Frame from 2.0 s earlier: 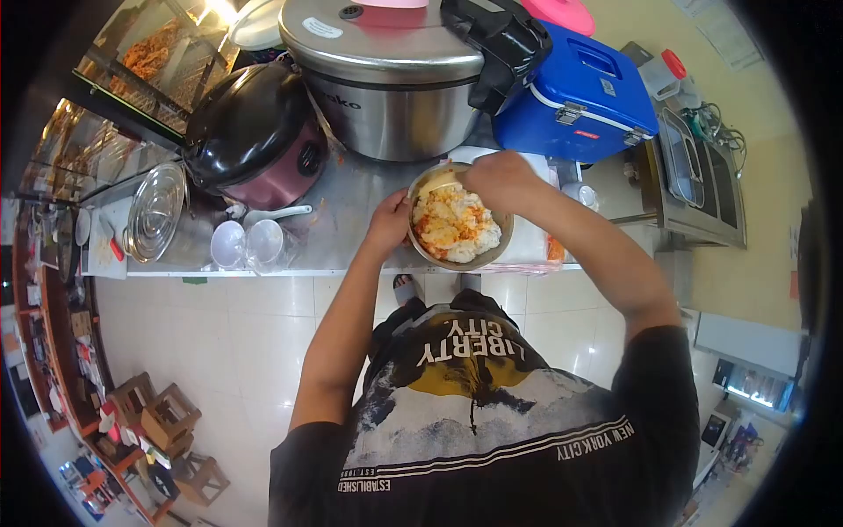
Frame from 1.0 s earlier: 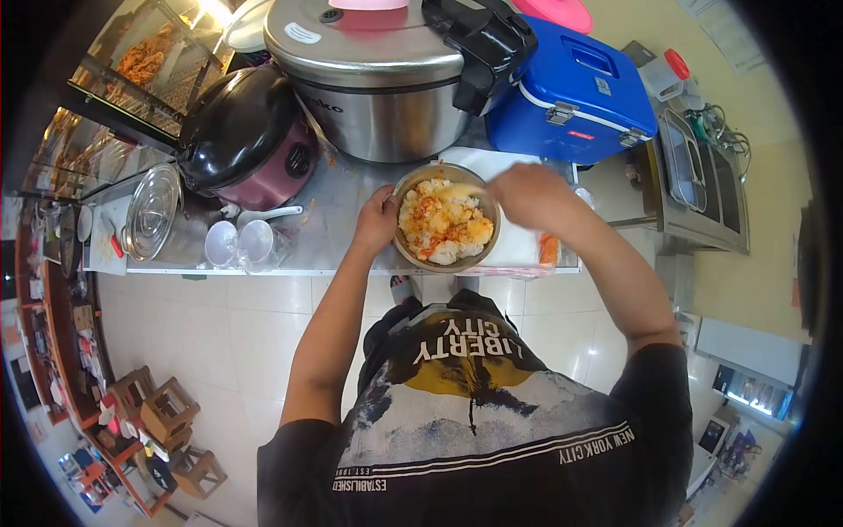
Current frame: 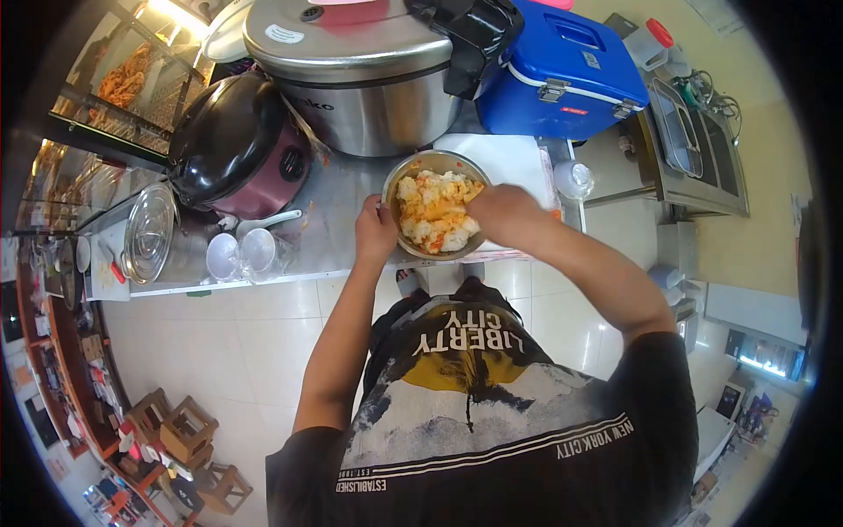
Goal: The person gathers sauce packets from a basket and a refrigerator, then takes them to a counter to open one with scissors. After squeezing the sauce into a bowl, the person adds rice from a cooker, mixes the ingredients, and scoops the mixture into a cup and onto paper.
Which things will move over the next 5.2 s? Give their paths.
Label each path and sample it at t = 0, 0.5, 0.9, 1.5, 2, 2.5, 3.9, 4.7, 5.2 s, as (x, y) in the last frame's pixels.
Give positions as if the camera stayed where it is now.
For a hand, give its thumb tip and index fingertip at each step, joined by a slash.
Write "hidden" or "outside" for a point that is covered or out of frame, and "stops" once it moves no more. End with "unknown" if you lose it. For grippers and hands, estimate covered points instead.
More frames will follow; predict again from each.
steel mixing bowl of rice: (439, 206) (437, 211) (431, 211) (437, 211) (435, 211) (435, 211) (416, 221) stops
cream plastic rice paddle: (450, 207) (450, 168) (448, 212) (436, 224) (437, 219) (427, 205) (444, 182) (416, 221) (410, 190)
left hand: (386, 207)/(385, 201) (389, 223)/(384, 215) (382, 229)/(374, 215) (399, 240)/(393, 231) (393, 235)/(388, 227) (381, 216)/(384, 218) (360, 234)/(358, 231) (361, 226)/(363, 223) (361, 226)/(362, 221)
right hand: (490, 216)/(492, 215) (480, 185)/(479, 183) (482, 223)/(482, 219) (462, 260)/(462, 253) (473, 232)/(470, 229) (465, 213)/(465, 213) (475, 213)/(475, 214) (457, 243)/(456, 241) (436, 192)/(437, 190)

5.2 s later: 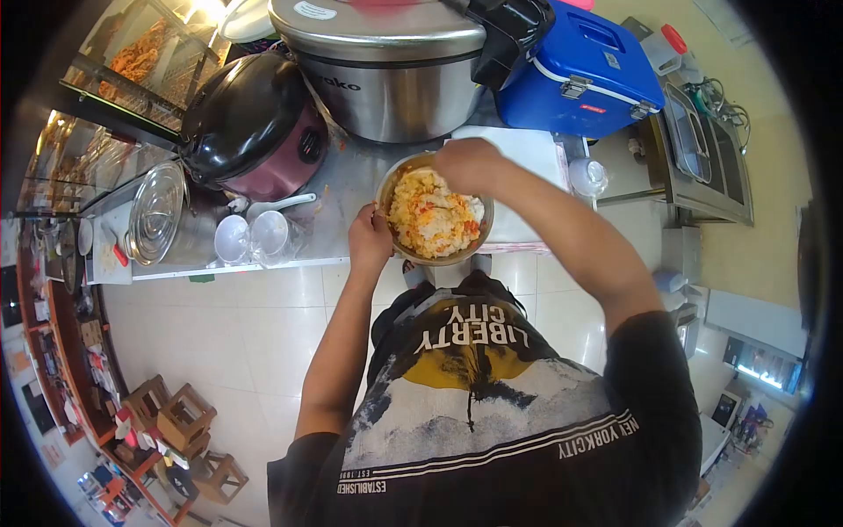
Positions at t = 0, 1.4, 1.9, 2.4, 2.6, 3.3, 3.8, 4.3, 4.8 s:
steel mixing bowl of rice: (435, 209) (420, 196) (418, 194) (421, 198) (420, 200) (424, 201) stops
cream plastic rice paddle: (432, 177) (445, 201) (426, 186) (415, 168) (423, 210) (444, 164) (423, 208) (422, 201) (425, 216)
left hand: (379, 211)/(380, 207) (394, 234)/(390, 237) (362, 202)/(366, 199) (364, 206)/(368, 201) (365, 208)/(369, 203) (369, 213)/(371, 209) (377, 218)/(373, 215) (390, 230)/(380, 227) (393, 228)/(382, 221)
right hand: (459, 180)/(459, 178) (472, 222)/(476, 225) (443, 204)/(442, 199) (440, 177)/(443, 179) (451, 229)/(454, 229) (477, 181)/(476, 180) (451, 227)/(454, 227) (465, 217)/(465, 219) (455, 243)/(457, 244)

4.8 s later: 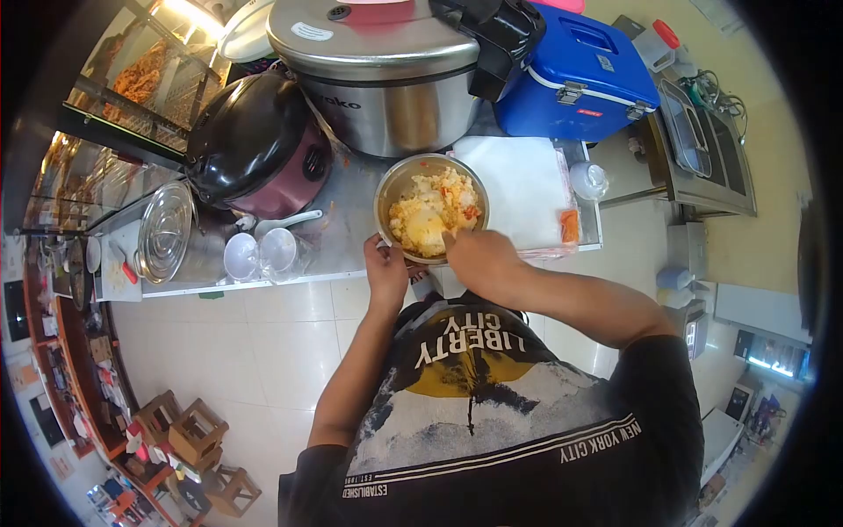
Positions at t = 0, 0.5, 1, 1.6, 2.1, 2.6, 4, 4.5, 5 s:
cream plastic rice paddle: (429, 229) (458, 179) (432, 221) (428, 205) (433, 226) (461, 166) (423, 235) (455, 174) (417, 232)
left hand: (399, 241)/(388, 235) (384, 214)/(377, 207) (389, 226)/(388, 219) (405, 240)/(400, 238) (387, 222)/(380, 214) (388, 217)/(382, 206) (383, 227)/(378, 226) (377, 215)/(372, 213) (381, 228)/(378, 228)
right hand: (460, 254)/(462, 255) (474, 206)/(475, 206) (467, 245)/(465, 237) (458, 233)/(460, 233) (465, 247)/(466, 249) (481, 201)/(482, 199) (454, 263)/(455, 260) (470, 194)/(473, 195) (448, 259)/(451, 257)

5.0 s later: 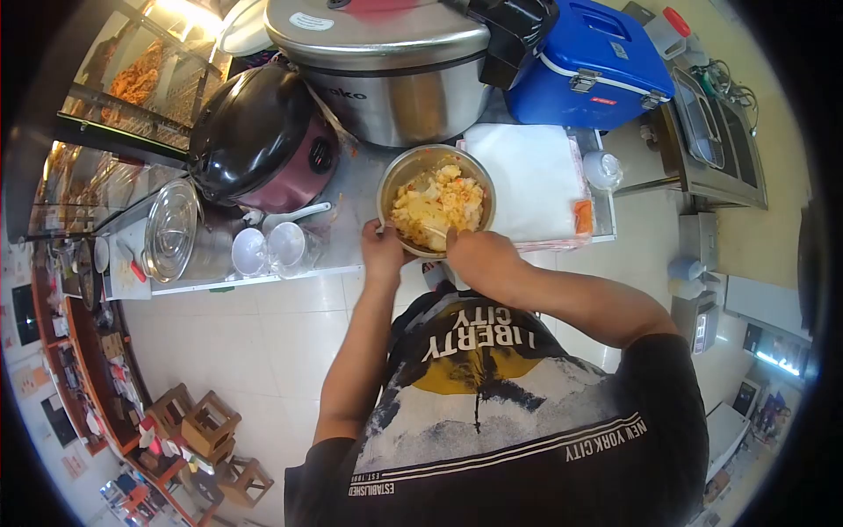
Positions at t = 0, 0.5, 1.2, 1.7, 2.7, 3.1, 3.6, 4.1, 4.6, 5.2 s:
steel mixing bowl of rice: (436, 200) (440, 198) (441, 198) (443, 201) (441, 198) (435, 197) (416, 202) (419, 204) (419, 200) (400, 200)
cream plastic rice paddle: (428, 225) (428, 206) (442, 220) (471, 176) (432, 210) (443, 209) (400, 194) (428, 195) (407, 217) (418, 216)
left hand: (391, 221)/(388, 220) (402, 228)/(399, 231) (385, 210)/(381, 202) (402, 226)/(395, 215) (403, 228)/(399, 215) (383, 214)/(384, 200) (362, 194)/(365, 184) (364, 200)/(366, 186) (365, 199)/(362, 187) (338, 199)/(337, 193)
right hand: (461, 252)/(464, 250) (473, 228)/(473, 226) (471, 258)/(472, 250) (499, 203)/(501, 202) (471, 225)/(476, 224) (476, 218)/(479, 218) (446, 194)/(444, 196) (481, 201)/(482, 205) (440, 223)/(444, 221) (546, 170)/(550, 157)

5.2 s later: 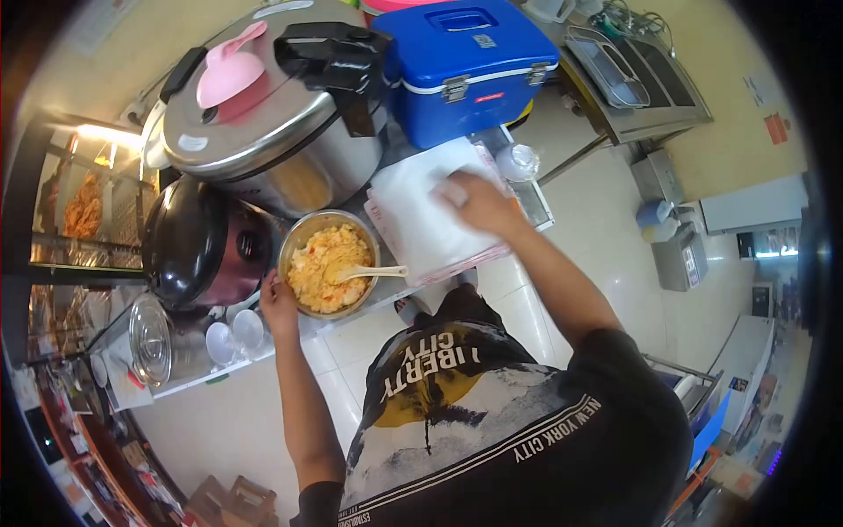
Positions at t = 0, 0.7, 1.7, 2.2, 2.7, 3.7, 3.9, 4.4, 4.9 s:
cream plastic rice paddle: (358, 273) (358, 273) (348, 257) (371, 267) (346, 250) (349, 294) (351, 292) (341, 257) (324, 265)
small white plastic cup: (518, 162) (424, 231) (307, 339) (294, 333) (297, 316) (301, 333) (300, 334) (310, 304) (317, 293)
left hand: (277, 279)/(276, 272) (318, 293)/(348, 266) (280, 354)/(300, 317) (263, 348)/(287, 314) (268, 313)/(282, 308) (272, 355)/(292, 318) (267, 356)/(289, 317) (272, 307)/(292, 286) (268, 300)/(305, 268)
right hand: (443, 193)/(446, 177) (442, 186)/(400, 212) (377, 259)/(376, 254) (368, 263)/(376, 263) (359, 241)/(367, 241) (382, 288)/(370, 289) (374, 285)/(371, 285) (374, 256)/(363, 252) (381, 273)/(347, 263)

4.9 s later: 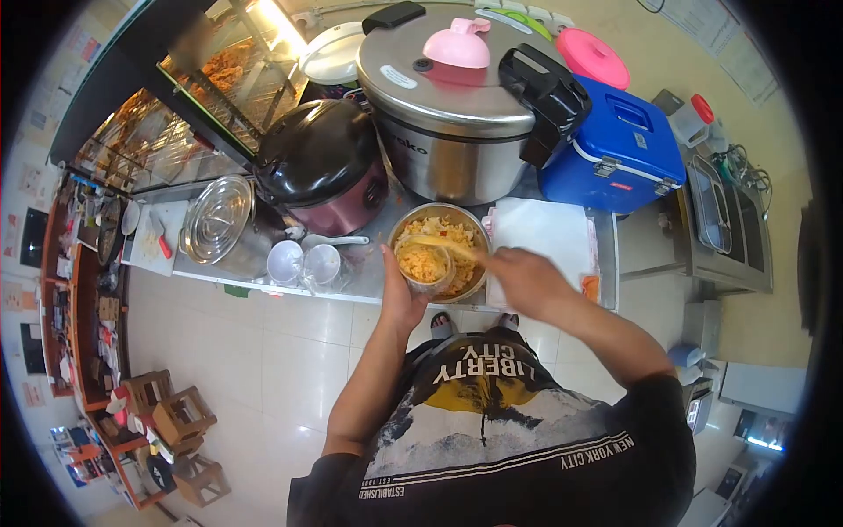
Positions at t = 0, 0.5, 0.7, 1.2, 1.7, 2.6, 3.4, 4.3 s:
cream plastic rice paddle: (445, 245) (437, 249) (442, 257) (460, 262) (443, 276) (423, 248) (450, 258) (450, 258)
small white plastic cup: (424, 265) (419, 274) (415, 270) (371, 290) (402, 312) (413, 282) (520, 268) (590, 259)
left hand: (381, 246)/(423, 238) (374, 249)/(419, 241) (370, 249)/(414, 239) (326, 287)/(369, 267) (356, 320)/(393, 292) (363, 278)/(399, 255) (486, 300)/(489, 284) (527, 304)/(520, 287)
right hand: (501, 275)/(477, 253) (480, 259)/(484, 262) (477, 262)/(483, 265) (495, 266)/(498, 264) (476, 267)/(477, 270) (464, 270)/(473, 276) (512, 259)/(492, 262) (609, 242)/(584, 242)

